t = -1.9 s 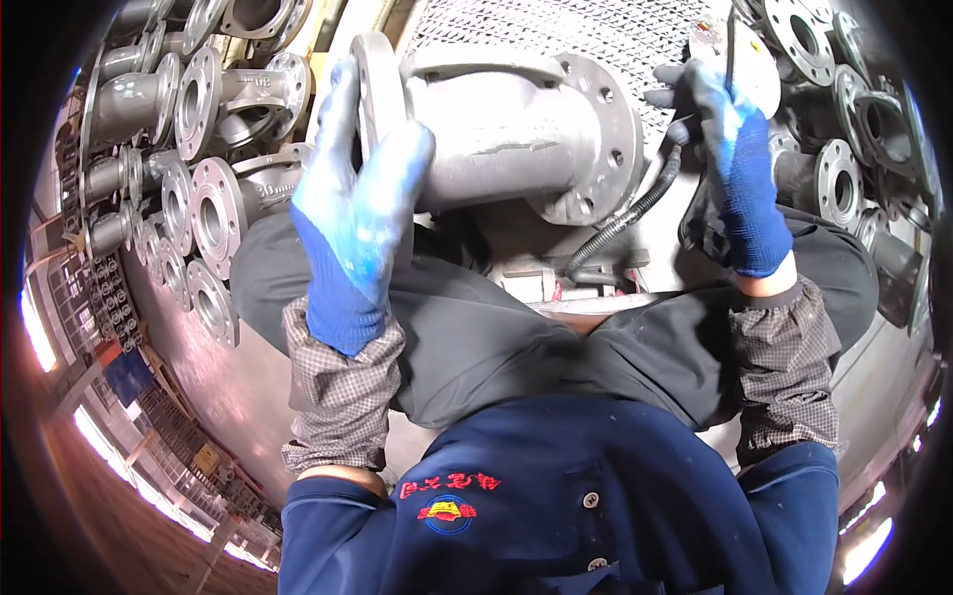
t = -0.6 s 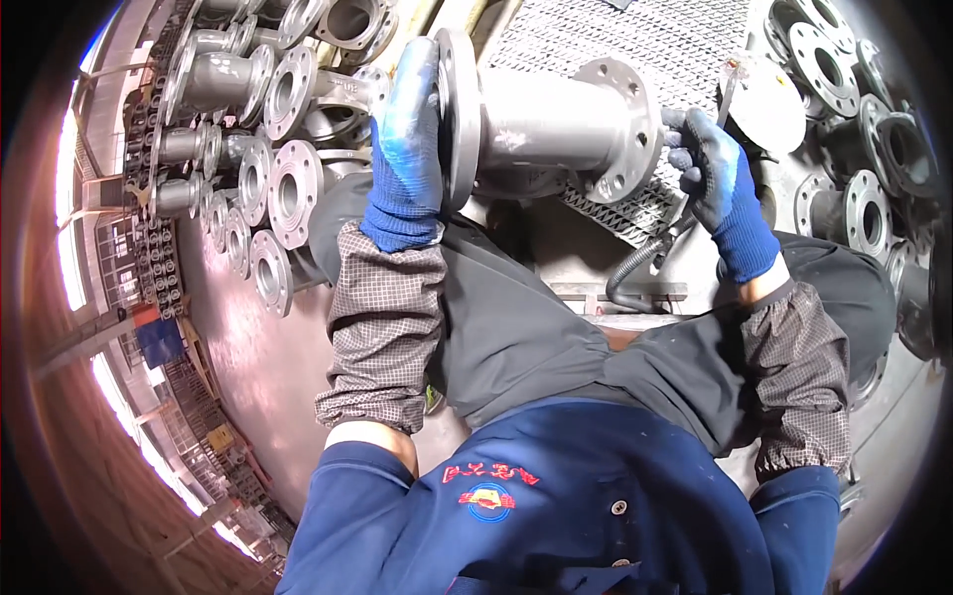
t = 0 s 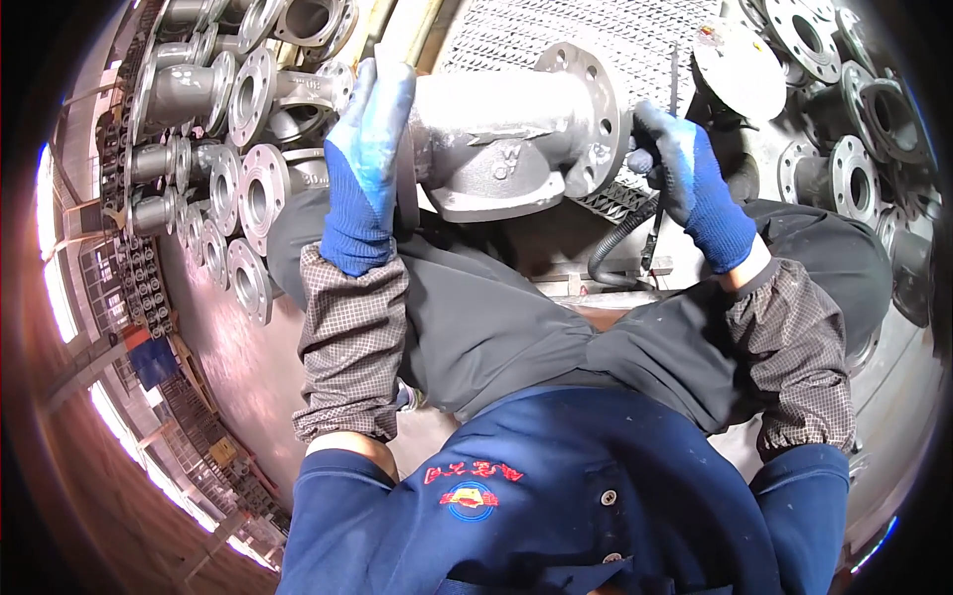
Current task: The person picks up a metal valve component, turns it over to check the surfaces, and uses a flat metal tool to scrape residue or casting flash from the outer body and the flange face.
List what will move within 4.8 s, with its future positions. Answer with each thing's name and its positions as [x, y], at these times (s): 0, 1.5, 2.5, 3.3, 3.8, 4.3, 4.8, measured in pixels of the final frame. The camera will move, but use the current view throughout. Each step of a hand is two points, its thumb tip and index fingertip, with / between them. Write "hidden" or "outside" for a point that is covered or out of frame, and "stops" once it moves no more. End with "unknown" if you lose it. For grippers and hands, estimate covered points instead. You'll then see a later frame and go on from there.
grey flanged valve body: [503, 131] [495, 122] [479, 94] [488, 91] [477, 93] [540, 72] [575, 57]
flat metal scraper file: [672, 92] [684, 67] [658, 70] [657, 49] [717, 128] [743, 174] [693, 179]
pneumatic pencil grinder with black hose: [633, 223] [633, 223] [633, 223] [633, 223] [633, 223] [633, 223] [642, 192]
left hand: [414, 88]/[401, 79] [357, 78]/[393, 63] [344, 49]/[376, 33] [350, 54]/[412, 54] [346, 74]/[388, 57] [411, 50]/[447, 41] [448, 29]/[478, 24]
right hand: [636, 118]/[625, 122] [650, 73]/[614, 84] [635, 82]/[609, 89] [627, 87]/[621, 95] [721, 127]/[702, 160] [733, 177]/[722, 202] [673, 183]/[668, 206]

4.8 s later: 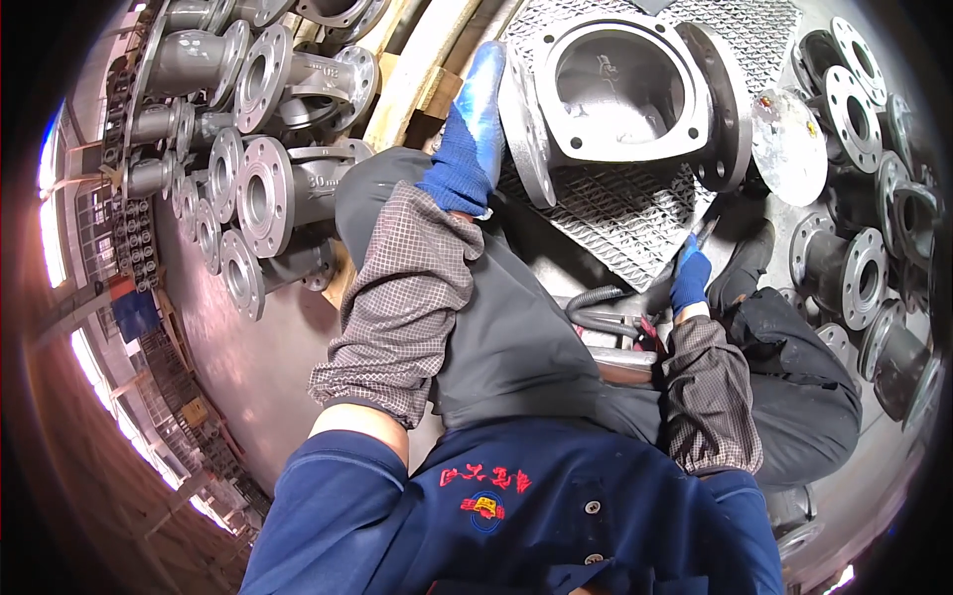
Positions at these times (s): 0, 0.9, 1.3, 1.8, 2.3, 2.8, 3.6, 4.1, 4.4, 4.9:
flat metal scraper file: [706, 231] hidden hidden [629, 268] [615, 190] [613, 184] [616, 182] [617, 180] [614, 179] [616, 188]
pneumatic pencil grinder with black hose: [667, 280] outside [472, 395] [448, 451] [448, 350] [482, 285] [509, 264] [529, 250] stops
left hand: [491, 48]/[525, 44] [555, 184]/[603, 202] [569, 185]/[584, 159] [585, 196]/[633, 238] [523, 172]/[518, 167] [544, 192]/[547, 169] [545, 194]/[551, 162] [547, 193]/[551, 161] [545, 195]/[552, 165] [548, 205]/[556, 192]
right hand: [685, 231]/[676, 252] [695, 297]/[706, 268] [551, 267]/[567, 229] [575, 287]/[530, 334] [570, 223]/[539, 219] [569, 211]/[540, 215] [572, 212]/[546, 218] [569, 207]/[539, 203] [561, 221]/[539, 206] [560, 222]/[540, 210]

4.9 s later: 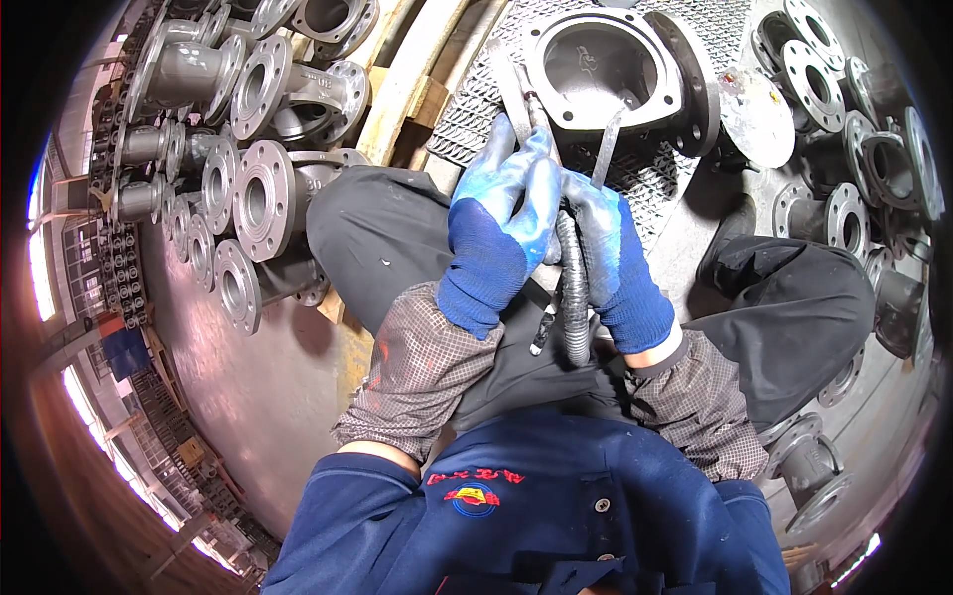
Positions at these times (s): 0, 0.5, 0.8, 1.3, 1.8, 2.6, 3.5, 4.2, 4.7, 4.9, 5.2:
grey flanged valve body: [605, 77] [605, 77] [605, 77] [605, 77] [605, 77] [605, 77] [605, 77] [564, 143] [561, 122] [551, 117] [559, 124]
flat metal scraper file: [606, 152] [603, 151] [599, 141] [603, 144] [602, 146] [642, 175] hidden hidden hidden hidden hidden
pneumatic pencil grinder with black hose: [552, 152] [548, 147] [544, 134] [546, 134] [550, 136] [579, 184] [710, 247] [662, 249] stops
left hand: [548, 168]/[553, 161] [537, 164]/[548, 140] [538, 157]/[543, 143] [537, 160]/[540, 137] [541, 164]/[544, 146] [477, 155]/[565, 159] [462, 57]/[488, 63] [450, 72]/[473, 44] [512, 70]/[509, 24] [393, 5]/[419, 8] [478, 70]/[476, 54]
right hand: [560, 185]/[539, 181] [561, 176]/[533, 179] [563, 162]/[529, 178] [567, 159]/[530, 181] [565, 163]/[535, 183] [595, 223]/[540, 252] [703, 245]/[684, 259] [726, 124]/[704, 97] [647, 102]/[650, 80] [662, 100]/[660, 84] [669, 108]/[668, 88]

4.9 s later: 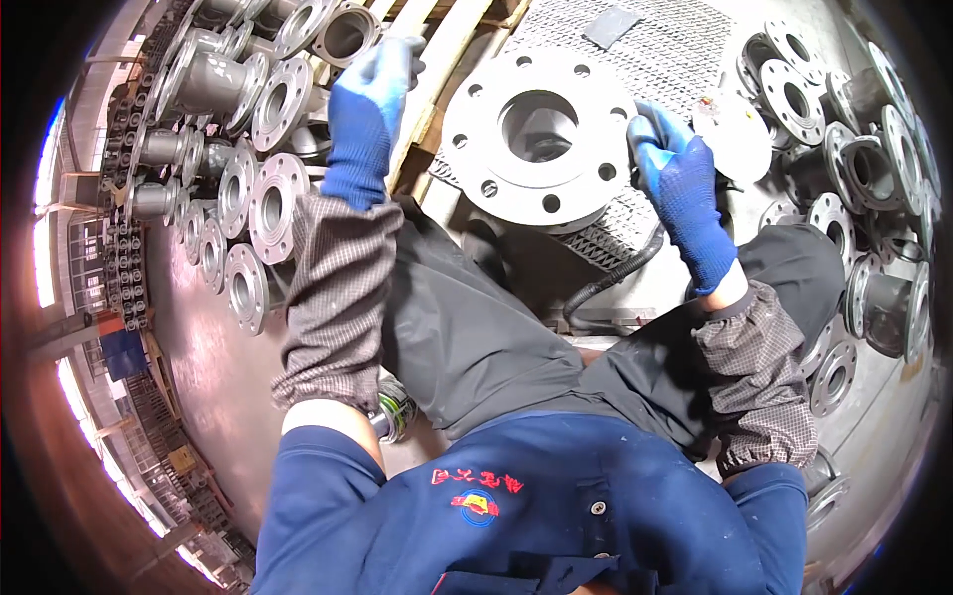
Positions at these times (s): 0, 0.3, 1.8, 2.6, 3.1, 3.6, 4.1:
grey flanged valve body: [539, 141] [545, 147] [516, 101] [493, 117] [195, 190] [214, 159] [145, 201]
flat metal scraper file: hidden hidden [638, 51] hidden hidden [354, 1] hidden
left hand: [408, 41]/[429, 44] [478, 100]/[477, 86] [420, 72]/[459, 70] [434, 79]/[457, 72] [155, 222]/[165, 210] [165, 195]/[166, 185] [196, 149]/[196, 107]
right hand: [636, 124]/[636, 109] [642, 130]/[643, 113] [600, 51]/[591, 66] [632, 70]/[621, 55] [173, 125]/[181, 109] [338, 50]/[353, 55] [719, 255]/[675, 255]

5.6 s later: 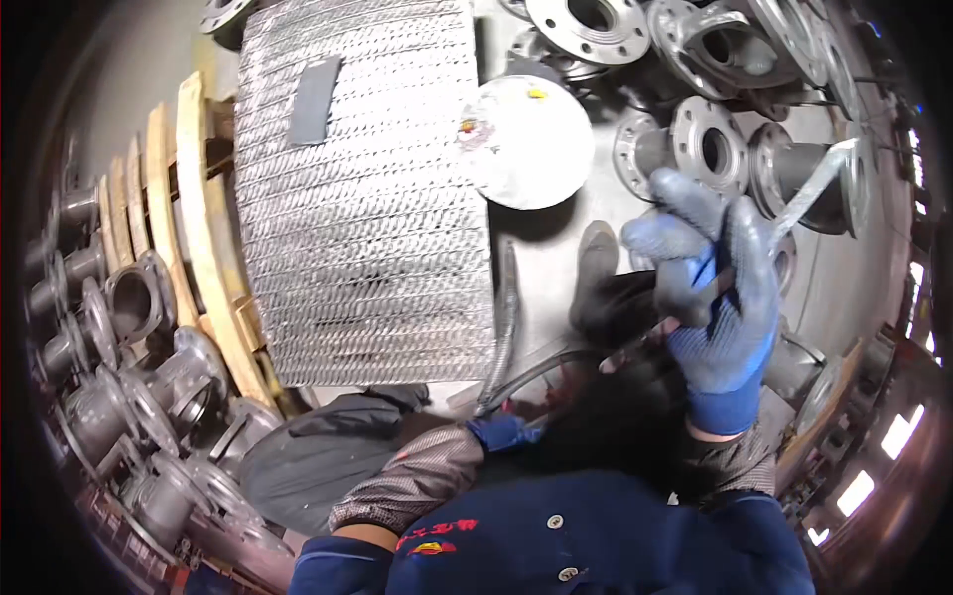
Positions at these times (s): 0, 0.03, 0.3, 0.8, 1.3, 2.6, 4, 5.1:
flat metal scraper file: [789, 216] [783, 218] [783, 318] [858, 460] [823, 376] hidden [453, 214] [582, 188]
grey flanged valve body: [797, 372] [797, 372] [797, 372] [797, 372] [749, 326] [744, 310] [332, 235] [438, 295]
left hand: [538, 412]/[518, 410] [537, 412]/[517, 411] [521, 419]/[505, 413] [551, 412]/[552, 360] [811, 357]/[801, 355] [772, 364]/[751, 315] [198, 318]/[230, 277] [346, 391]/[308, 322]
right hand: [741, 207]/[662, 179] [737, 215]/[661, 192] [699, 367]/[611, 341] [853, 448]/[859, 416] [812, 371]/[807, 357] [801, 347]/[792, 314] [447, 252]/[429, 267] [535, 252]/[488, 236]

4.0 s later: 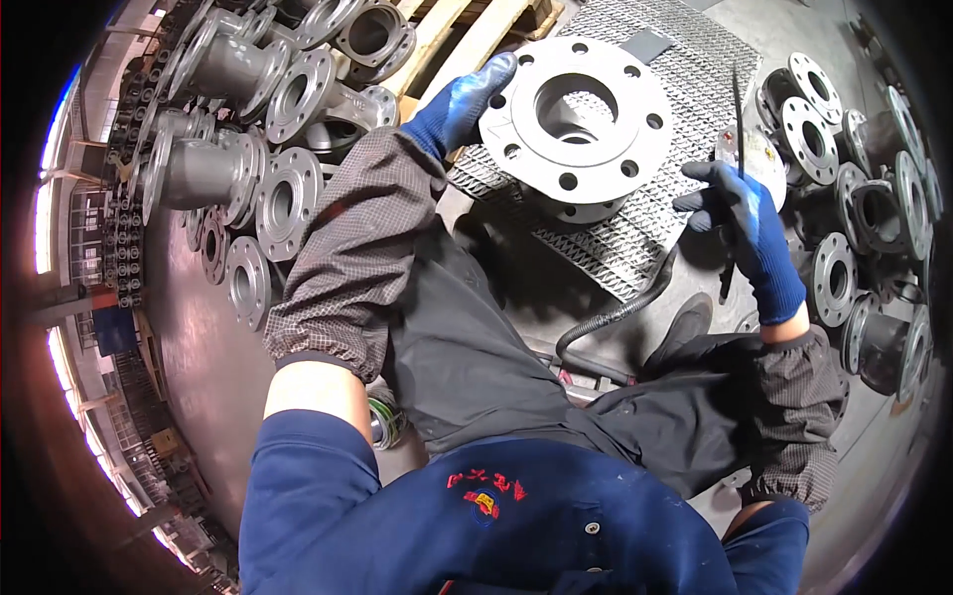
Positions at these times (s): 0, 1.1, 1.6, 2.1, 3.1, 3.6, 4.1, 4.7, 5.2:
flat metal scraper file: [739, 146] [810, 165] [739, 118] [661, 112] [650, 167] [659, 161] [688, 141] [669, 150] [690, 181]
grey flanged valve body: [578, 131] [634, 219] [570, 191] [545, 158] [510, 175] [526, 186] [553, 165] [530, 180] [557, 153]
left hand: [511, 52]/[537, 66] [647, 152]/[635, 112] [515, 87]/[531, 87] [580, 227]/[546, 118] [430, 179]/[422, 137] [461, 172]/[422, 128] [505, 142]/[475, 78] [439, 159]/[450, 121] [543, 194]/[515, 89]
right hand: [725, 159]/[690, 170] [768, 191]/[759, 160] [687, 150]/[673, 111] [618, 132]/[592, 143] [624, 188]/[610, 196] [624, 196]/[609, 199] [643, 191]/[644, 158] [618, 198]/[625, 172] [641, 213]/[643, 212]

